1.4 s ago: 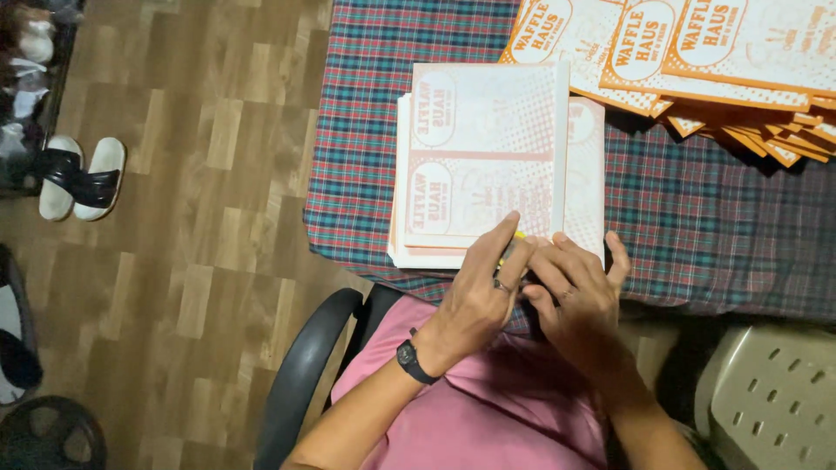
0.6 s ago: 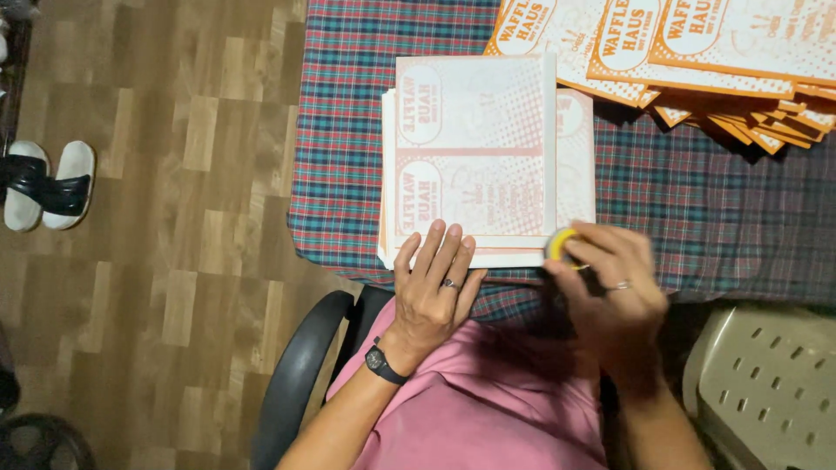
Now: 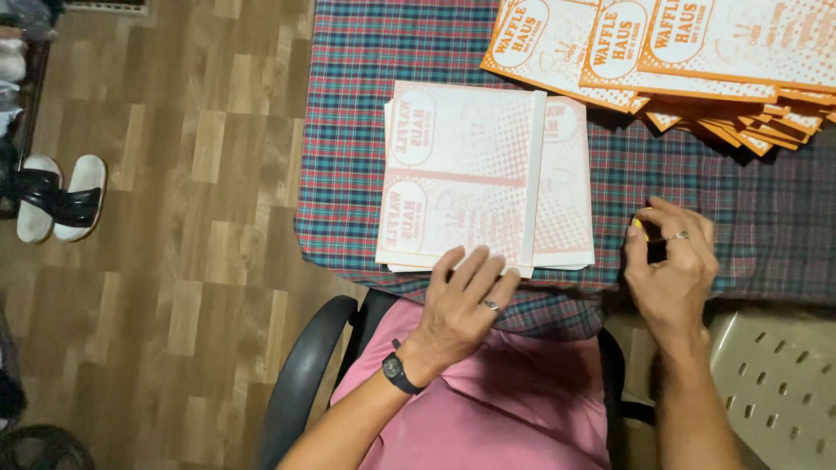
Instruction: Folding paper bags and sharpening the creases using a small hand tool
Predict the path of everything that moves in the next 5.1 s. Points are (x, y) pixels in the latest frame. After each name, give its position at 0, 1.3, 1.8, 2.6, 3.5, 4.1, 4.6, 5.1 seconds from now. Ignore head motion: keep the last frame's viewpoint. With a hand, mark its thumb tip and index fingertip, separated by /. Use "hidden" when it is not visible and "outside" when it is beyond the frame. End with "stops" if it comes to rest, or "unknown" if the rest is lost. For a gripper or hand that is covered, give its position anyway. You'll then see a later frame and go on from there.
Waffle Haus paper bag sheet: (462, 176) (461, 305) (469, 295) (480, 315) (481, 324) (530, 165) (484, 174) (483, 172)
left hand: (507, 279)/(513, 273) (523, 278)/(527, 257) (494, 251)/(492, 256) (498, 267)/(498, 258) (491, 269)/(493, 269) (495, 245)/(501, 251) (453, 260)/(460, 245) (459, 256)/(458, 253)
right hand: (640, 223)/(642, 216) (539, 307)/(531, 292) (526, 317)/(531, 315) (555, 317)/(557, 317) (547, 303)/(554, 288) (636, 278)/(626, 241) (531, 246)/(521, 241) (531, 243)/(519, 240)

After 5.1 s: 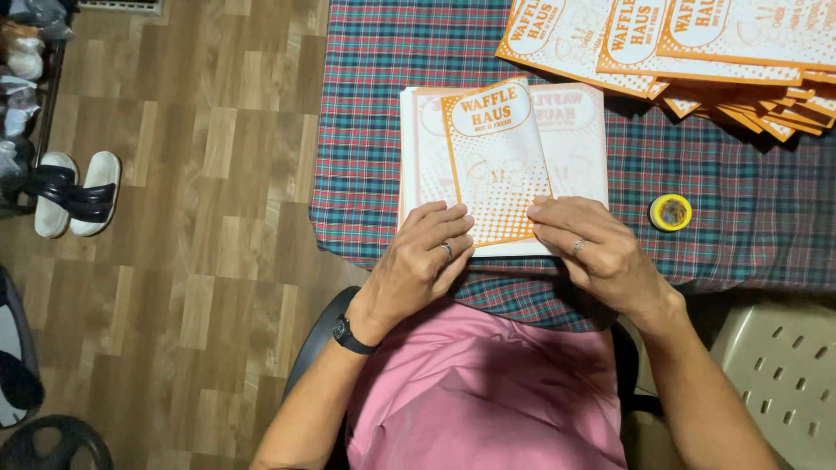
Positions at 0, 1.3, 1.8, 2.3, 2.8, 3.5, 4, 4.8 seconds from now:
small round yellow creasing tool: (671, 211) (510, 228) (519, 223) (548, 232) (555, 89) (603, 202) (659, 198) (667, 187)
Waffle Haus paper bag sheet: (498, 163) (496, 153) (491, 146) (501, 153) (495, 149) (495, 123) (511, 127) (651, 101)
left hand: (474, 248)/(473, 244) (484, 235)/(480, 229) (484, 235)/(479, 232) (475, 242)/(501, 237) (472, 240)/(500, 236) (475, 234)/(483, 210) (481, 239)/(486, 217) (535, 265)/(530, 241)
right hand: (546, 234)/(534, 232) (488, 241)/(489, 226) (499, 236)/(508, 224) (531, 247)/(543, 232) (529, 107)/(548, 82) (581, 218)/(595, 200) (644, 208)/(645, 200) (731, 141)/(746, 143)

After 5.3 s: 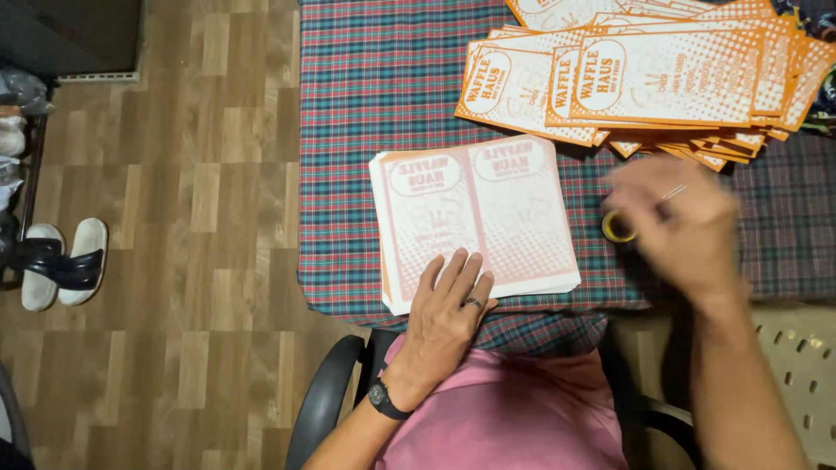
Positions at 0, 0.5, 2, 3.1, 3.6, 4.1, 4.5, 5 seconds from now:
Waffle Haus paper bag sheet: (478, 219) (476, 217) (481, 215) (485, 215) (496, 212) (486, 219) (489, 226) (498, 226)
left hand: (495, 295)/(488, 275) (501, 297)/(485, 274) (503, 288)/(485, 274) (413, 240)/(342, 200) (434, 247)/(426, 241) (436, 252)/(423, 239) (439, 250)/(428, 236) (447, 255)/(426, 233)
right hand: (616, 192)/(611, 184) (550, 266)/(540, 240) (548, 259)/(544, 244) (569, 249)/(572, 225) (541, 241)/(561, 225) (534, 243)/(549, 236) (533, 236)/(556, 231) (522, 228)/(557, 230)

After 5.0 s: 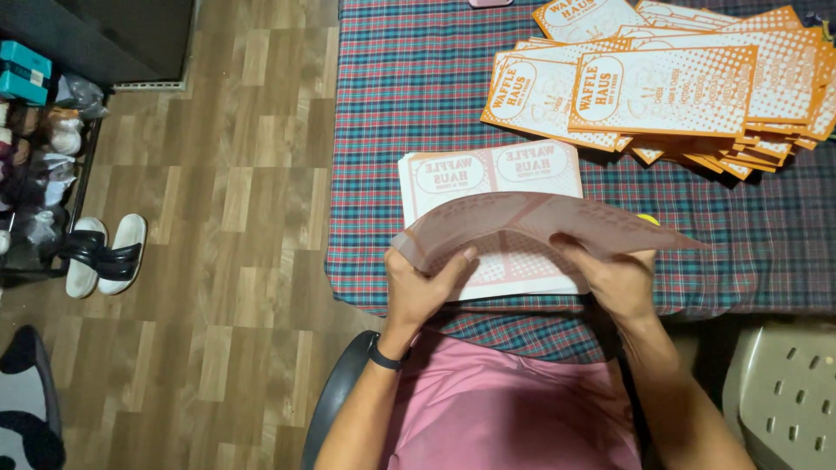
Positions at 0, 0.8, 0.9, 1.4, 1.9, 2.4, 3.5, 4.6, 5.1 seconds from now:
Waffle Haus paper bag sheet: (520, 222) (517, 223) (517, 219) (497, 199) (496, 198) (494, 211) stops
left hand: (470, 251)/(451, 229) (456, 247)/(453, 243) (461, 247)/(458, 242) (434, 241)/(432, 252) (466, 261)/(457, 251) (481, 268)/(488, 277) (428, 281)/(416, 286) (427, 275)/(413, 287) (422, 272)/(416, 284)
right hand: (543, 230)/(577, 233) (545, 227)/(570, 233) (546, 228)/(570, 241) (578, 243)/(583, 232) (577, 253)/(582, 241) (591, 242)/(601, 224) (510, 279)/(512, 278) (517, 271)/(511, 262) (516, 271)/(511, 263)

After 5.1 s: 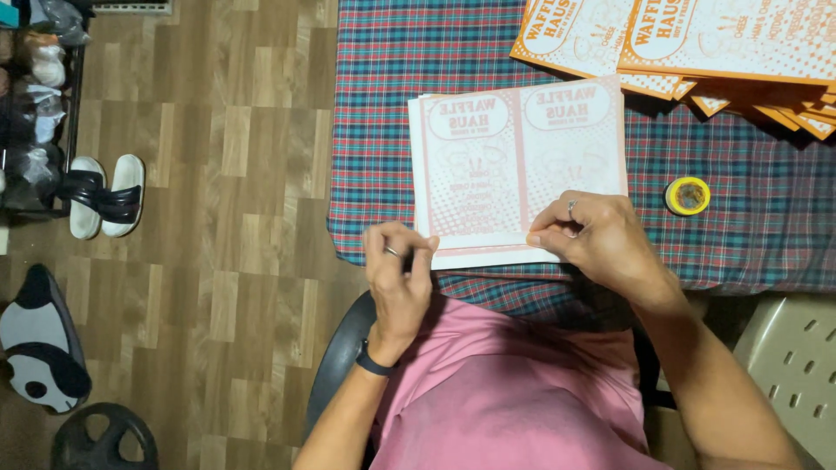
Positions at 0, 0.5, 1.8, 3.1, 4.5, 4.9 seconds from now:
small round yellow creasing tool: (687, 196) (687, 196) (687, 196) (600, 240) (649, 225) (538, 245)
left hand: (433, 236)/(427, 249) (465, 276)/(470, 244) (469, 269)/(549, 238) (470, 271)/(547, 237) (478, 273)/(508, 243) (509, 282)/(509, 242)
right hand: (538, 237)/(534, 229) (537, 234)/(534, 225) (582, 234)/(592, 233) (597, 257)/(590, 241) (640, 240)/(644, 224) (526, 259)/(528, 229)

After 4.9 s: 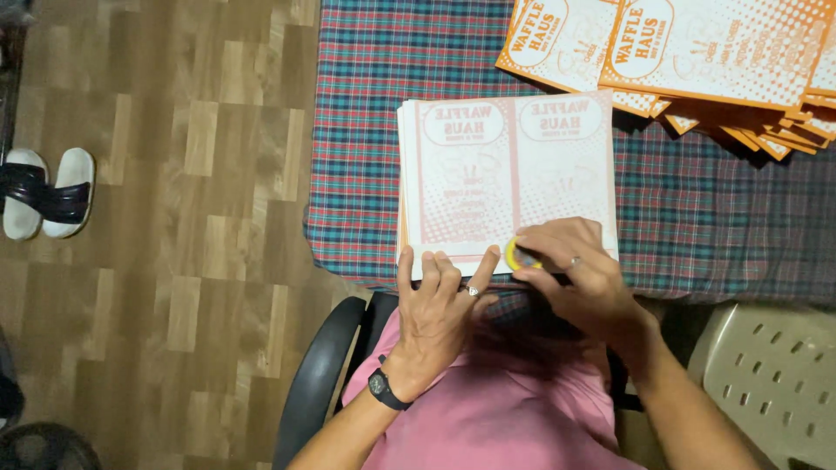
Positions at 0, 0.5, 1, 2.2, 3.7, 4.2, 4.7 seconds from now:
small round yellow creasing tool: (524, 255) (478, 250) (423, 244) (369, 222) stops
Waffle Haus paper bag sheet: (515, 176) (515, 175) (513, 176) (515, 178) (503, 157) stops
left hand: (492, 291)/(494, 251) (499, 282)/(485, 246) (438, 261)/(431, 235) (426, 256)/(414, 267) (534, 262)/(532, 259) (557, 261)/(551, 252) (569, 254)/(550, 251)
right hand: (512, 268)/(515, 239) (510, 268)/(515, 247) (514, 261)/(513, 252) (512, 267)/(516, 255) (582, 258)/(583, 254) (580, 256)/(579, 253) (584, 251)/(584, 253)

